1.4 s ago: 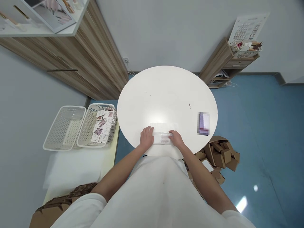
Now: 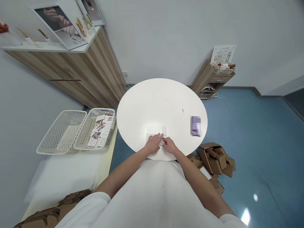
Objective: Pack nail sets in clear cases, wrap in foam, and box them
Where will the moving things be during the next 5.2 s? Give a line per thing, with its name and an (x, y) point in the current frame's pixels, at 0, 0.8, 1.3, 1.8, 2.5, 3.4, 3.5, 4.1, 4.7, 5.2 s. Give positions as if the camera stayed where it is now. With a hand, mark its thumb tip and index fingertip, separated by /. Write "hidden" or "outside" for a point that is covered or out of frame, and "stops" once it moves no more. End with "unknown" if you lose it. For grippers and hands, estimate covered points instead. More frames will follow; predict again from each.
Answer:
nail set case in white foam wrap: (157, 136) (150, 138) (151, 139) (155, 136) (155, 137) (156, 145) (155, 143) (155, 140) (156, 140) (143, 134)
left hand: (159, 147)/(163, 137) (145, 147)/(138, 140) (145, 142)/(144, 144) (156, 145)/(156, 145) (156, 146)/(156, 139) (155, 156)/(155, 144) (153, 149)/(154, 143) (152, 142)/(151, 140) (151, 142)/(149, 142) (138, 138)/(138, 136)
right hand: (164, 144)/(162, 143) (158, 146)/(158, 136) (156, 147)/(156, 138) (157, 147)/(156, 139) (159, 143)/(158, 136) (157, 151)/(157, 149) (157, 148)/(157, 147) (157, 138)/(157, 133) (159, 146)/(159, 140) (145, 141)/(146, 134)

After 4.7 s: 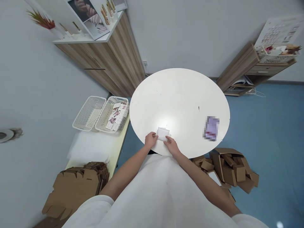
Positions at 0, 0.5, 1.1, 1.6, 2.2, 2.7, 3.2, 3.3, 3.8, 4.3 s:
nail set case in white foam wrap: (163, 134) (152, 126) (139, 114) stops
brown cardboard mailer box: (71, 192) (71, 192) (71, 192) (71, 192) (71, 192) (71, 192) (71, 192) (71, 192) (63, 206) (62, 205)
left hand: (157, 136)/(156, 135) (146, 130)/(147, 128) (133, 119)/(134, 115) (134, 120)/(133, 116) (138, 134)/(138, 130) (116, 165)/(117, 159) (88, 215)/(88, 206) (89, 215)/(89, 207) (92, 208)/(86, 203) (91, 204)/(85, 202)
right hand: (165, 142)/(166, 136) (151, 134)/(154, 127) (136, 120)/(141, 114) (137, 120)/(140, 114) (144, 136)/(144, 132) (123, 154)/(124, 151) (97, 190)/(96, 183) (97, 192)/(95, 185) (93, 182)/(89, 176) (87, 177)/(84, 178)

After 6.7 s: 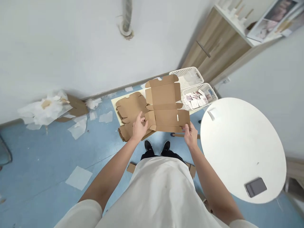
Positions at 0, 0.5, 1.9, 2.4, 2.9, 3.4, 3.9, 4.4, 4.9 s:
brown cardboard mailer box: (165, 106) (219, 135) (230, 148) (226, 148) (225, 149) (222, 149) stops
left hand: (148, 122)/(142, 112) (198, 130)/(198, 125) (212, 155)/(219, 151) (212, 151)/(219, 151) (215, 154)/(225, 147) (211, 152)/(225, 146) (208, 151)/(223, 145) (207, 138)/(208, 132) (213, 141)/(213, 139)
right hand: (187, 125)/(185, 120) (236, 162)/(227, 162) (245, 172)/(246, 170) (242, 156)/(240, 155) (242, 158)/(238, 155) (239, 161)/(237, 158) (215, 162)/(227, 154) (212, 160)/(225, 152) (211, 159)/(224, 152)

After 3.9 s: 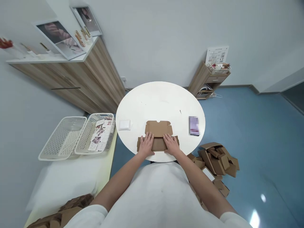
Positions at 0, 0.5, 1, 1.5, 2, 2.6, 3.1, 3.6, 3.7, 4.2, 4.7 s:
brown cardboard mailer box: (158, 137) (155, 138) (156, 138) (155, 140) (154, 141) (154, 140) (157, 140) (155, 140) (156, 140) (160, 138) (161, 132)
left hand: (153, 154)/(153, 136) (140, 149)/(137, 142) (142, 149)/(143, 145) (146, 150)/(144, 146) (143, 153)/(143, 148) (151, 159)/(146, 140) (154, 158)/(147, 139) (156, 158)/(149, 139) (156, 158)/(149, 140) (160, 158)/(151, 140) (156, 145)/(151, 139)
right hand: (165, 152)/(162, 136) (162, 154)/(160, 137) (161, 155)/(160, 137) (159, 160)/(158, 140) (159, 162)/(158, 141) (161, 160)/(160, 140) (171, 143)/(169, 143) unknown

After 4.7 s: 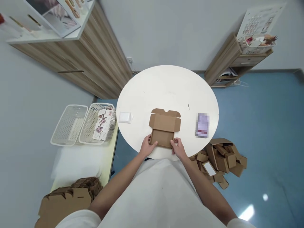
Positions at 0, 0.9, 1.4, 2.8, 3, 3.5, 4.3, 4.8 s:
nail set case in white foam wrap: (125, 117) (125, 117) (125, 117) (132, 121) (142, 121) (168, 118) (161, 137) (161, 137)
brown cardboard mailer box: (163, 130) (169, 111) (169, 111) (169, 111) (169, 111) (169, 111) (168, 113) (163, 126)
left hand: (156, 142)/(152, 135) (162, 125)/(156, 118) (157, 126)/(153, 120) (131, 125)/(130, 121) (139, 125)/(138, 120) (165, 125)/(165, 119) (159, 132)/(157, 121) (151, 145)/(152, 135)
right hand: (172, 140)/(173, 140) (181, 122)/(178, 121) (185, 126)/(184, 125) (133, 124)/(137, 120) (144, 125)/(147, 120) (168, 127)/(173, 118) (174, 130)/(181, 121) (167, 147)/(173, 136)

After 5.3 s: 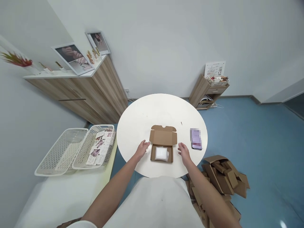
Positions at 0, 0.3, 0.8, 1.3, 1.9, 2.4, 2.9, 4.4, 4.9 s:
brown cardboard mailer box: (162, 145) (163, 144) (161, 142) (160, 149) (159, 152) (158, 153) stops
left hand: (149, 142)/(146, 140) (149, 132)/(153, 136) (147, 132)/(153, 134) (142, 139)/(151, 140) (154, 158)/(152, 151) (154, 160)/(152, 151) unknown
right hand: (179, 144)/(179, 142) (182, 132)/(174, 136) (179, 131)/(170, 134) (179, 141)/(169, 142) (165, 158)/(167, 153) (164, 163)/(166, 155) (165, 170)/(166, 158) (170, 151)/(169, 156) (169, 153)/(172, 148)

